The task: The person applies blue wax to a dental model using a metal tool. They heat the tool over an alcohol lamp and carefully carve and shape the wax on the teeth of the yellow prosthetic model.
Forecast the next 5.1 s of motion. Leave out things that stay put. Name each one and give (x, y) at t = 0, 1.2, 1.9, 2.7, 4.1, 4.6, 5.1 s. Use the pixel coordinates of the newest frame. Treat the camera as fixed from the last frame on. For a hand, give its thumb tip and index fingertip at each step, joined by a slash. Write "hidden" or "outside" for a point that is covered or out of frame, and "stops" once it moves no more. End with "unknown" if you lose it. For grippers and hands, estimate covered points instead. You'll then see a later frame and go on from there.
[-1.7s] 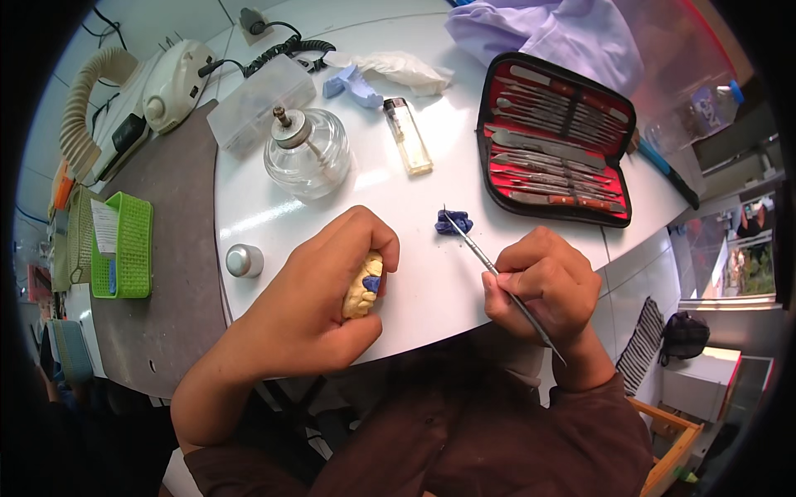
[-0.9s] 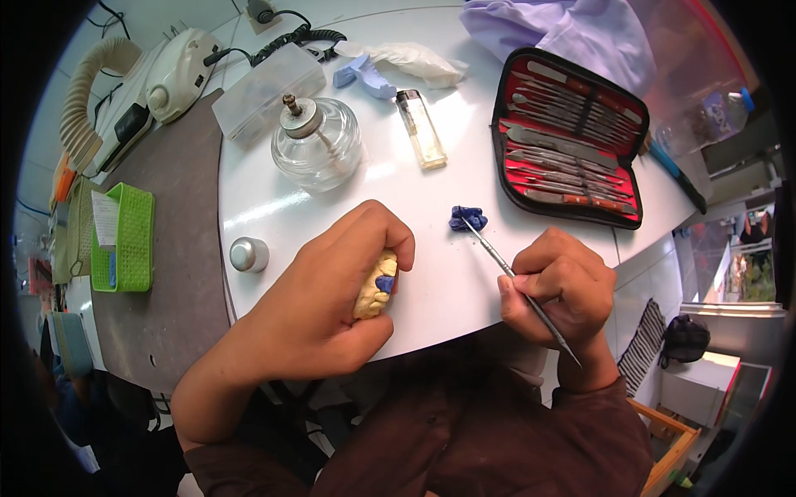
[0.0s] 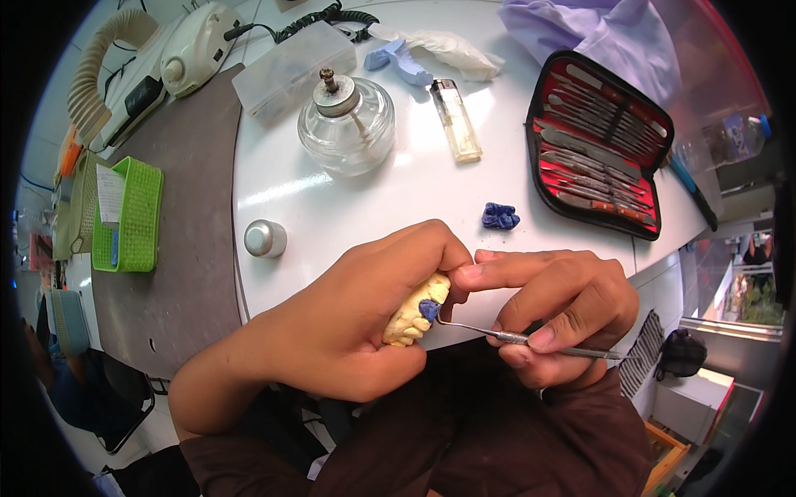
yellow dental model with blue wax tooth: (415, 312) (416, 319) (418, 315) (421, 300) (392, 268) (394, 272) (401, 275)
double-ended metal wax carving tool: (535, 340) (531, 348) (588, 314) (478, 115) (547, 279) (544, 281) (570, 286)
left hand: (406, 341)/(454, 293) (409, 347)/(455, 297) (402, 341)/(449, 302) (409, 331)/(447, 286) (383, 292)/(411, 251) (383, 295)/(415, 252) (389, 301)/(422, 259)
right hand: (491, 347)/(543, 336) (491, 360)/(531, 343) (542, 356)/(597, 315) (434, 116)/(395, 88) (530, 266)/(557, 278) (531, 268)/(557, 281) (549, 288)/(572, 283)

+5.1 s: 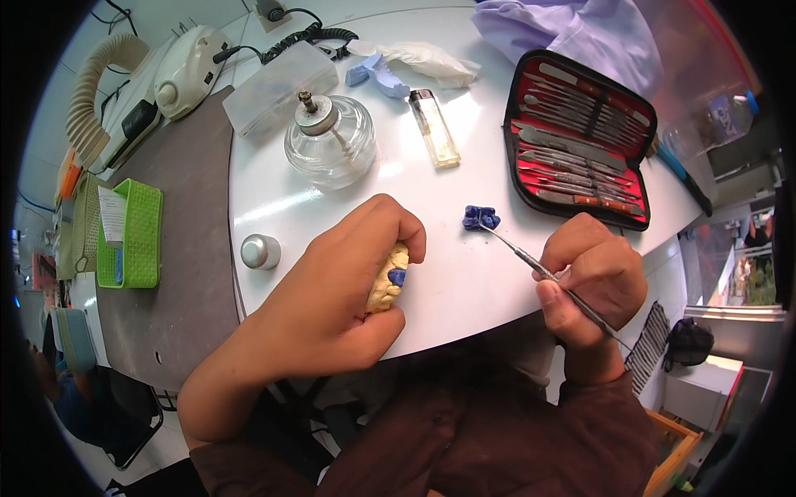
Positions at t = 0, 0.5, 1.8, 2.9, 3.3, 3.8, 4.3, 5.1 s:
yellow dental model with blue wax tooth: (387, 280) (400, 313) (404, 323) (404, 329) (396, 293) (385, 238) (387, 243) (387, 227)
double-ended metal wax carving tool: (553, 281) (519, 335) (519, 337) (520, 342) (579, 273) (524, 96) (487, 136) (431, 120)
left hand: (378, 304)/(406, 263) (385, 339)/(431, 294) (387, 347)/(432, 303) (388, 351)/(429, 311) (392, 324)/(420, 272) (408, 258)/(368, 220) (414, 245)/(354, 229) (420, 248)/(385, 219)
right hand: (533, 284)/(555, 278) (498, 344)/(527, 333) (493, 362)/(530, 331) (498, 358)/(529, 335) (582, 313)/(605, 276) (470, 106)/(470, 80) (463, 157)/(449, 127) (439, 154)/(413, 125)

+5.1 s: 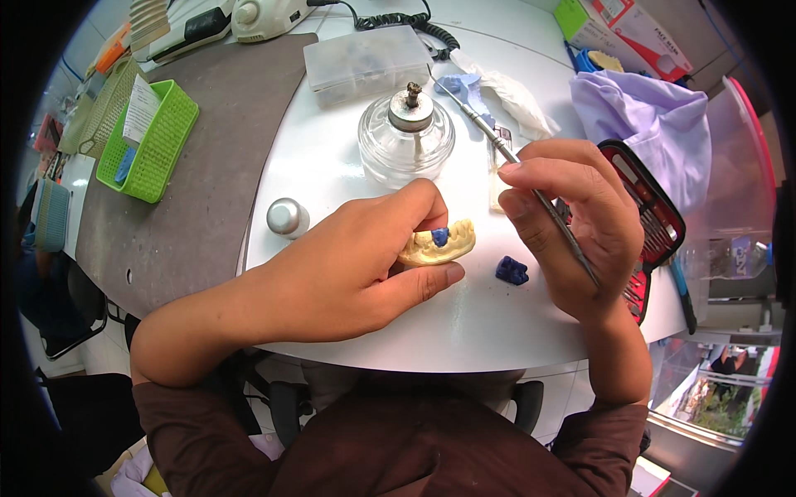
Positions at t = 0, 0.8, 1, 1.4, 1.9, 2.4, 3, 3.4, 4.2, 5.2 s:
yellow dental model with blue wax tooth: (433, 247) (435, 249) (435, 250) (437, 248) (436, 249) (434, 253) (429, 253) (427, 254) (440, 267) (449, 289)
double-ended metal wax carving tool: (522, 171) (498, 178) (495, 178) (511, 171) (511, 171) (510, 172) (617, 262) (612, 300) (661, 294) (592, 291)
left hand: (457, 280)/(432, 239) (452, 283)/(430, 239) (453, 284)/(431, 240) (452, 283)/(433, 241) (452, 283)/(431, 243) (451, 287)/(430, 248) (450, 287)/(424, 252) (445, 288)/(423, 254) (449, 303)/(438, 257) (456, 334)/(448, 286)
right hand: (513, 203)/(508, 169) (497, 211)/(484, 158) (495, 212)/(482, 162) (511, 206)/(501, 157) unknown

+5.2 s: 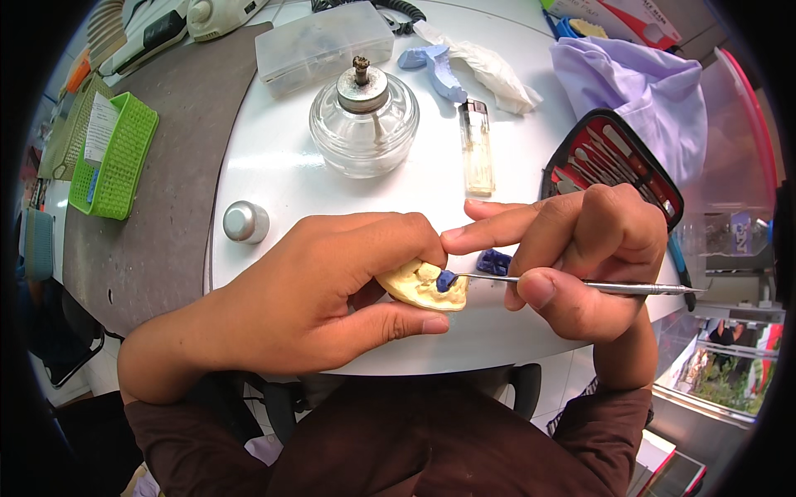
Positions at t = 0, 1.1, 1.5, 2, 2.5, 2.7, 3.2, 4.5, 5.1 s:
yellow dental model with blue wax tooth: (423, 287) (426, 301) (427, 302) (426, 303) (425, 306) (424, 307) (424, 302) (417, 282) (417, 279)
double-ended metal wax carving tool: (587, 286) (587, 277) (588, 282) (586, 287) (587, 288) (589, 287) (598, 274) (511, 137) (513, 119)
left hand: (434, 337)/(422, 283) (433, 355)/(417, 299) (434, 358)/(420, 299) (433, 358)/(422, 300) (432, 359)/(417, 304) (431, 361)/(416, 306) (427, 354)/(424, 298) (432, 338)/(413, 285) (438, 335)/(413, 279)
right hand: (531, 278)/(592, 276) (532, 267)/(592, 274) (527, 276)/(590, 278) (519, 284)/(585, 285) (515, 290)/(583, 287) (520, 289)/(587, 286) (532, 272)/(590, 260) (532, 191)/(514, 123) (574, 173)/(522, 107)

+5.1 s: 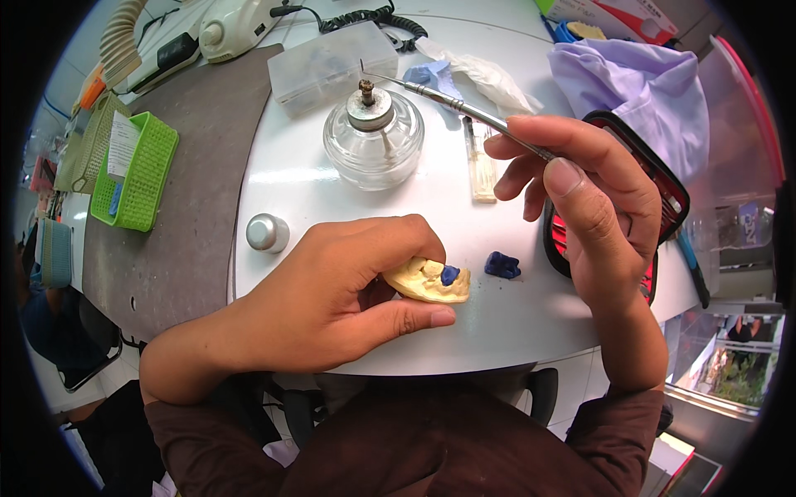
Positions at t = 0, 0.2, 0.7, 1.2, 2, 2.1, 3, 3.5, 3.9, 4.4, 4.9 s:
yellow dental model with blue wax tooth: (427, 282) (427, 282) (428, 281) (426, 280) (429, 275) (426, 274) (427, 274) (423, 296) stops
double-ended metal wax carving tool: (505, 129) (509, 133) (510, 133) (511, 134) (559, 339) (553, 344) (615, 322) (574, 293) (569, 302) stops
left hand: (447, 334)/(423, 282) (445, 334)/(422, 283) (442, 330)/(420, 280) (441, 328)/(422, 280) (439, 318)/(422, 271) (440, 308)/(424, 268) (444, 320)/(425, 275) (429, 338)/(414, 295) (432, 343)/(417, 297) stops
right hand: (564, 175)/(514, 117) (567, 178)/(523, 124) (569, 176)/(521, 126) (568, 177)/(521, 124) (552, 345)/(572, 350) (542, 344)/(561, 354) (572, 369)/(618, 335) (512, 307)/(589, 271) (504, 303)/(579, 277) (506, 305)/(571, 281) (503, 305)/(572, 277)

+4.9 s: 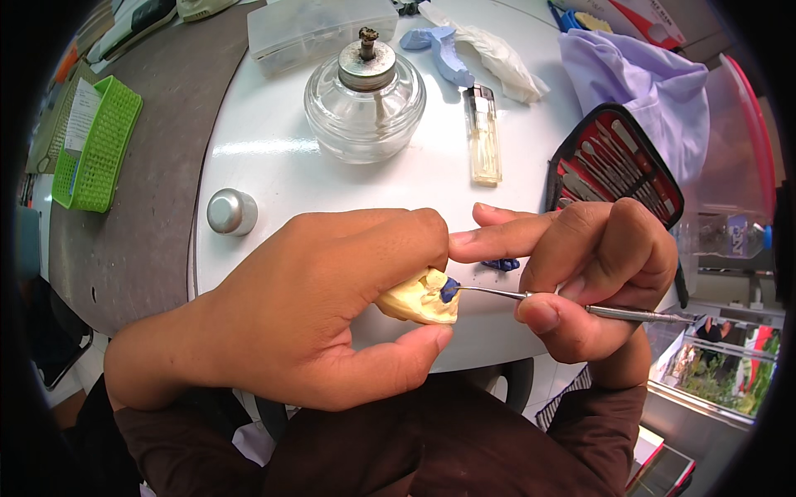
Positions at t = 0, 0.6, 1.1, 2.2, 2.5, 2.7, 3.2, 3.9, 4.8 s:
yellow dental model with blue wax tooth: (419, 299) (417, 296) (424, 298) (416, 297) (408, 296) (404, 295) (404, 296) (412, 298) (418, 301)
double-ended metal wax carving tool: (585, 308) (565, 155) (525, 127) (562, 131) (618, 173) (601, 177) (589, 177) (611, 277) (585, 305)
left hand: (429, 353)/(413, 296) (429, 344)/(416, 295) (431, 340)/(413, 301) (426, 346)/(406, 300) (419, 338)/(400, 294) (416, 339)/(398, 290) (416, 342)/(398, 294) (423, 350)/(408, 295) (427, 349)/(405, 298)
right hand: (515, 308)/(590, 281) (545, 167)/(561, 131) (535, 167)/(502, 75) (566, 173)/(549, 91) (603, 182)/(597, 176) (558, 199)/(584, 185) (552, 197)/(576, 177) (603, 302)/(631, 248) (530, 325)/(579, 292)

